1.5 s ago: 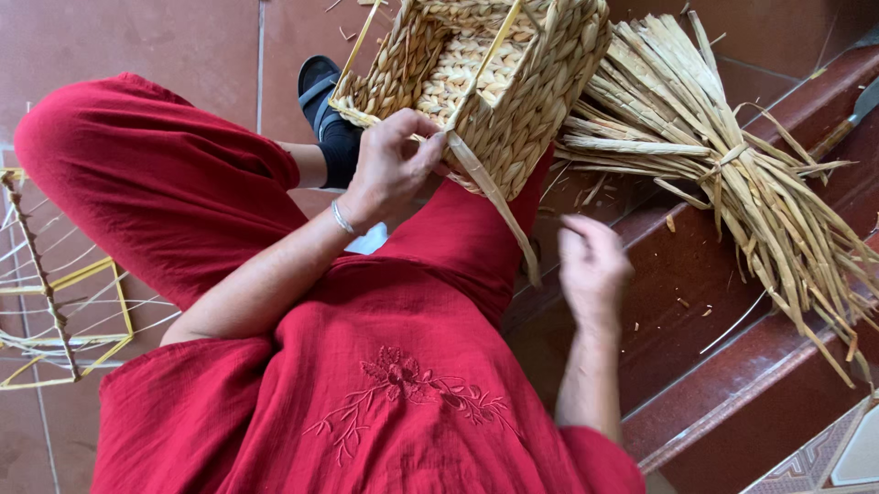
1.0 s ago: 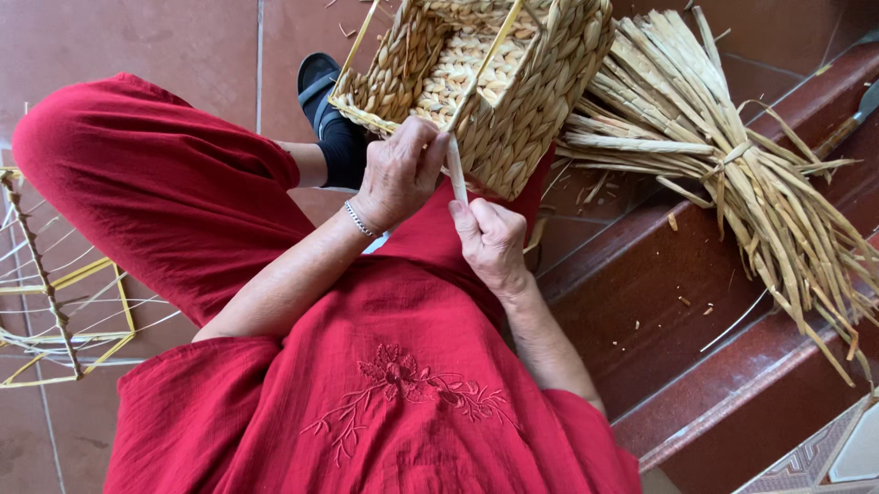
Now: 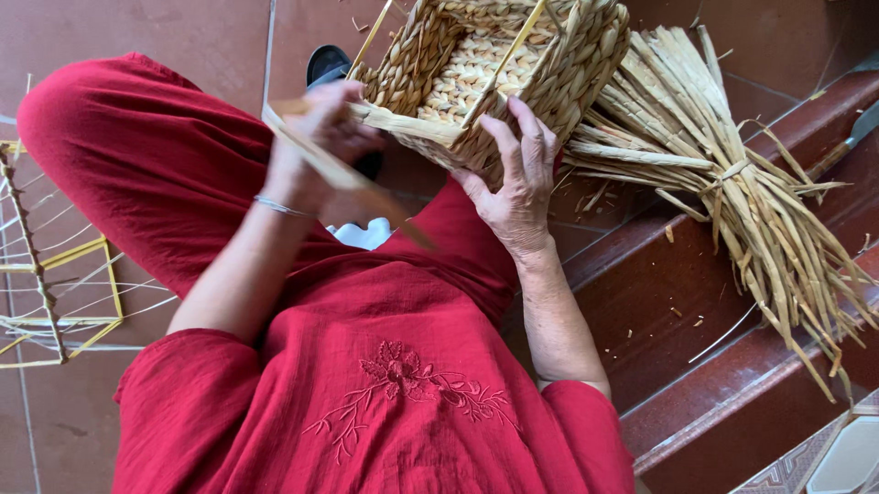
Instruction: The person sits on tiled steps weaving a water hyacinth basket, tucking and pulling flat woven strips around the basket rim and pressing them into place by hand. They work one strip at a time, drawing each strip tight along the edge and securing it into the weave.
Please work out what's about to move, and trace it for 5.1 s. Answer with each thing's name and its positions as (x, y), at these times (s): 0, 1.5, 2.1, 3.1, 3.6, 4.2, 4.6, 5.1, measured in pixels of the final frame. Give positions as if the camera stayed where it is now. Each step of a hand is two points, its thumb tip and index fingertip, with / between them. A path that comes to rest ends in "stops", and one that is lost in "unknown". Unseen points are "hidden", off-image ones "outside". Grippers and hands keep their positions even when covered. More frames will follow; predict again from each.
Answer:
woven water hyacinth basket: (492, 75) (503, 73) (497, 70) (504, 61) (507, 62) (500, 72) stops
flat water hyacinth strip: (313, 154) (339, 31) (343, 12) (323, 42) (437, 52) (328, 45) (305, 40) (337, 32)
left hand: (343, 90)/(355, 88) (430, 120)/(420, 84) (447, 118)/(439, 90) (478, 144)/(468, 127) (523, 156)/(519, 136) (474, 144)/(469, 125) (456, 140)/(455, 119) (465, 140)/(465, 122)
right hand: (457, 171)/(487, 122) (467, 155)/(469, 132) (469, 155)/(470, 131) (480, 167)/(492, 146) (514, 166)/(522, 155) (480, 158)/(487, 149) (474, 149)/(488, 147) (473, 147)/(484, 145)

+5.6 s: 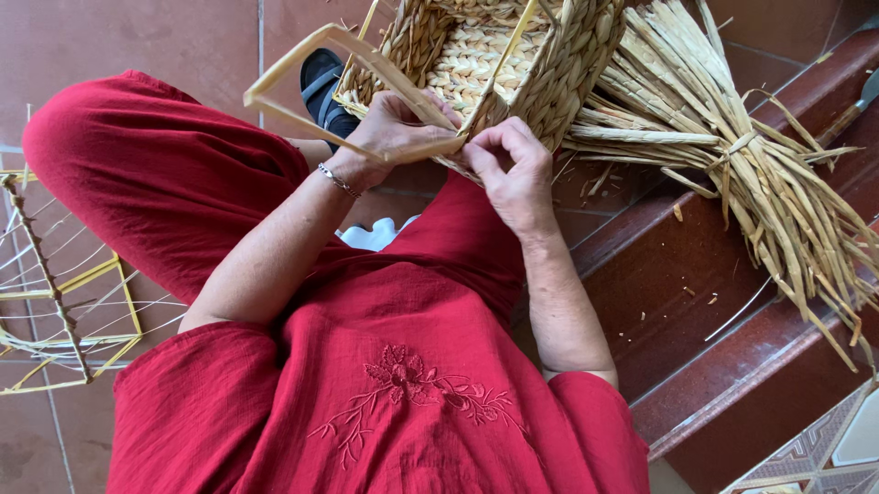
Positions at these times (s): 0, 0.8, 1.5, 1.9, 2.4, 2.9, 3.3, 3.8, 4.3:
woven water hyacinth basket: (492, 69) (485, 73) (486, 72) (481, 73) (477, 52) (442, 88) (454, 83) (463, 84) (454, 75)
flat water hyacinth strip: (286, 62) (533, 235) (471, 186) (452, 194) (487, 186) (556, 145) (588, 108) (400, 49) (532, 188)
left hand: (450, 133)/(451, 121) (438, 152)/(442, 134) (438, 150)/(430, 135) (442, 146)/(430, 121) (421, 114)/(410, 98) (468, 101)/(445, 112) (483, 93)/(484, 12) outside/(483, 30) (525, 187)/(564, 145)
right hand: (467, 146)/(475, 146) (646, 310)/(654, 309) (462, 177)/(483, 197) (448, 202)/(465, 215) (507, 150)/(547, 117) (591, 87)/(573, 70) (602, 100)/(598, 111) (539, 45)/(552, 16) (528, 59)/(536, 43)

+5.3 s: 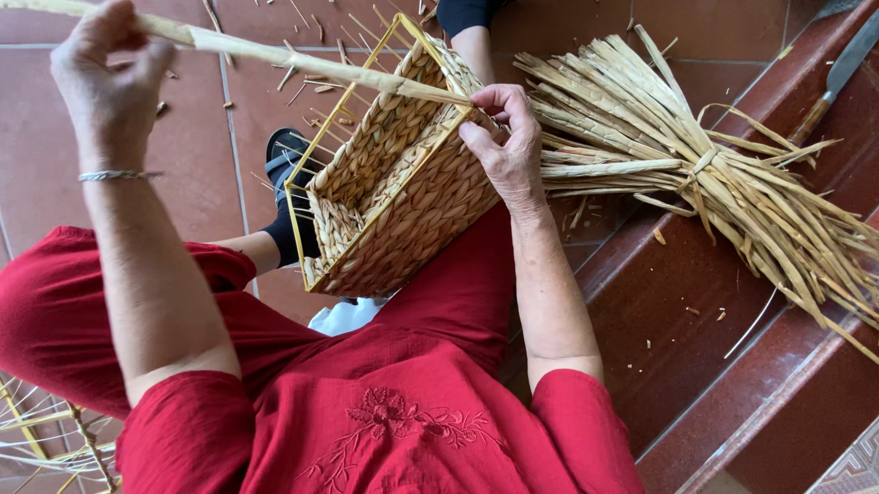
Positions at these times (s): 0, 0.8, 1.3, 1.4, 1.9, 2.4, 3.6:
flat water hyacinth strip: (247, 49) (366, 41) (403, 35) (386, 37) (436, 57) (496, 216) (476, 219)
left hand: (144, 41)/outside (449, 109)/(441, 89) (462, 112)/(450, 90) (457, 106)/(453, 88) (453, 127)/(446, 96) (459, 129)/(456, 96) (455, 143)/(460, 107)
right hand: (464, 126)/(476, 106) (467, 128)/(490, 121) (466, 126)/(481, 116) (463, 127)/(480, 115) (485, 154)/(497, 161) (538, 332)/(541, 331) (475, 241)/(476, 252)

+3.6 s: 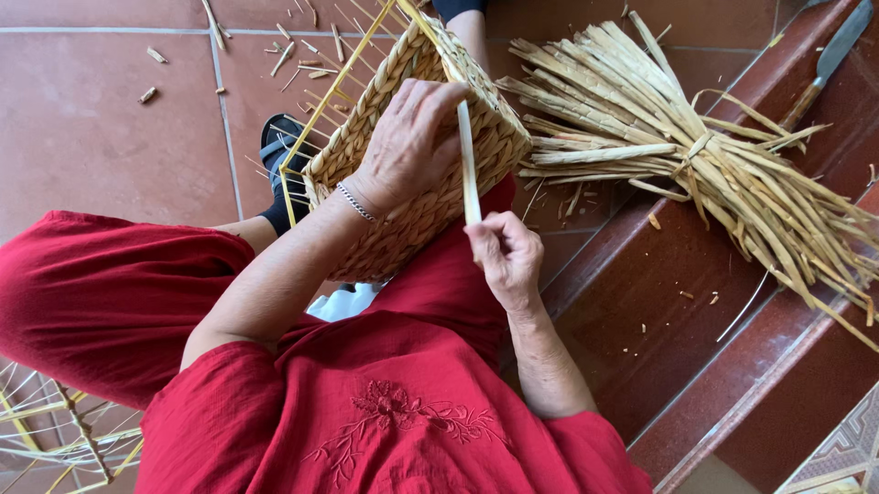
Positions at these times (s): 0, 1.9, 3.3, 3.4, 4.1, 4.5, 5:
flat water hyacinth strip: (472, 206) (322, 45) (354, 34) (356, 38) (496, 209) (485, 199) (476, 172)
left hand: (451, 129)/(456, 91) outside (441, 103)/(442, 75) (447, 116)/(448, 86) (448, 117)/(449, 90) (441, 113)/(434, 112) (442, 123)/(429, 123)
right hand: (472, 227)/(473, 239) (461, 118)/(479, 101) (452, 119)/(469, 110) (455, 118)/(469, 120) (536, 319)/(542, 316) (504, 232)/(514, 207) (472, 180)/(487, 200)

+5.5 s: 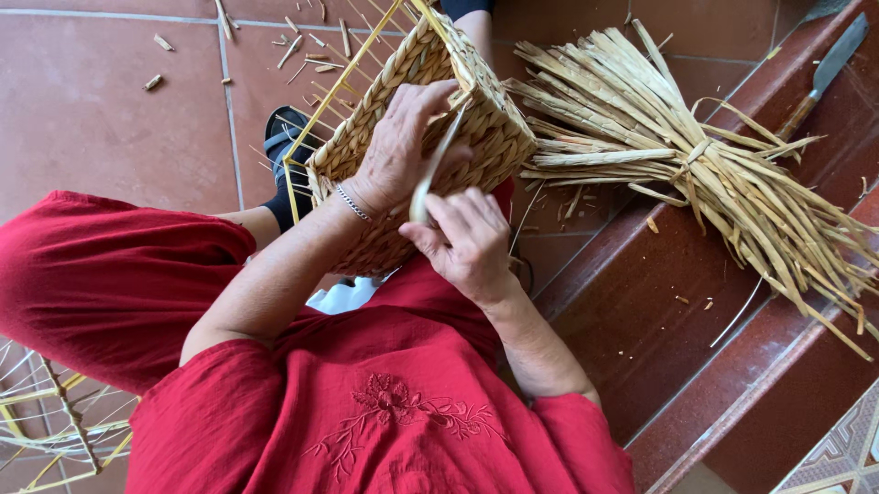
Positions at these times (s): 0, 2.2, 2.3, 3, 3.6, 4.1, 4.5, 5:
flat water hyacinth strip: (419, 206) (334, 70) (314, 76) (349, 74) (360, 66) (350, 61) (398, 36) (487, 212)
left hand: (465, 150)/(450, 87) (246, 31)/(245, 28) (279, 44)/(279, 37) (441, 114)/(443, 114) (443, 116)/(443, 110) (444, 119)/(445, 71) (442, 111)/(449, 93) (437, 124)/(445, 112)
right hand: (406, 228)/(431, 208) (458, 125)/(487, 78) (458, 122)/(487, 78) (457, 124)/(486, 79) (455, 123)/(491, 99) (447, 128)/(460, 124) (482, 157)/(486, 156) (531, 296)/(537, 296)

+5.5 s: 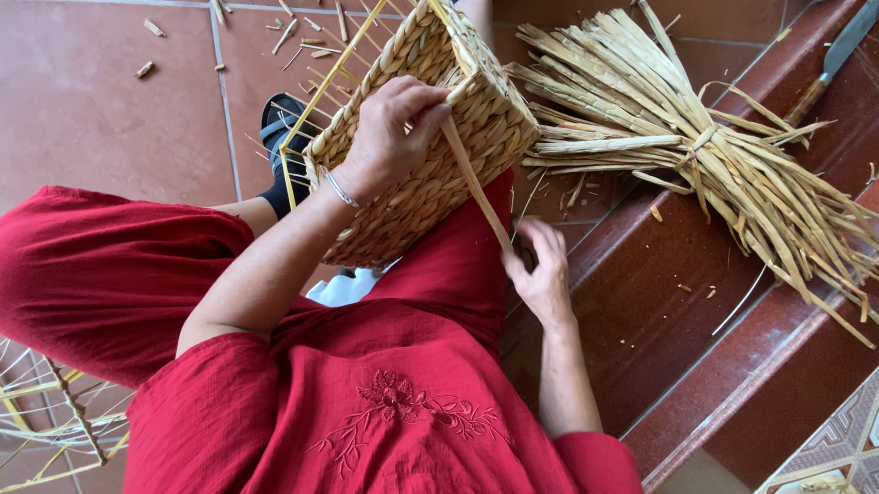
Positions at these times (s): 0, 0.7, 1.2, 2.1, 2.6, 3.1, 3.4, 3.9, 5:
flat water hyacinth strip: (479, 195) (462, 198) (433, 219) (349, 50) (323, 59) (321, 49) (328, 45) (341, 37) (388, 35)
left hand: (446, 108)/(444, 92) (447, 123)/(444, 114) (439, 133)/(439, 109) outside (250, 2)/(246, 19) outside/(227, 9) (376, 61)/(387, 67) (442, 109)/(439, 94) (436, 117)/(443, 98)
right hand: (511, 256)/(520, 228) (461, 204)/(469, 218) (437, 236)/(446, 238) (444, 122)/(477, 62) (458, 119)/(481, 62) (458, 120)/(483, 63) (460, 121)/(484, 65) (455, 121)/(490, 63) (476, 141)/(484, 147)

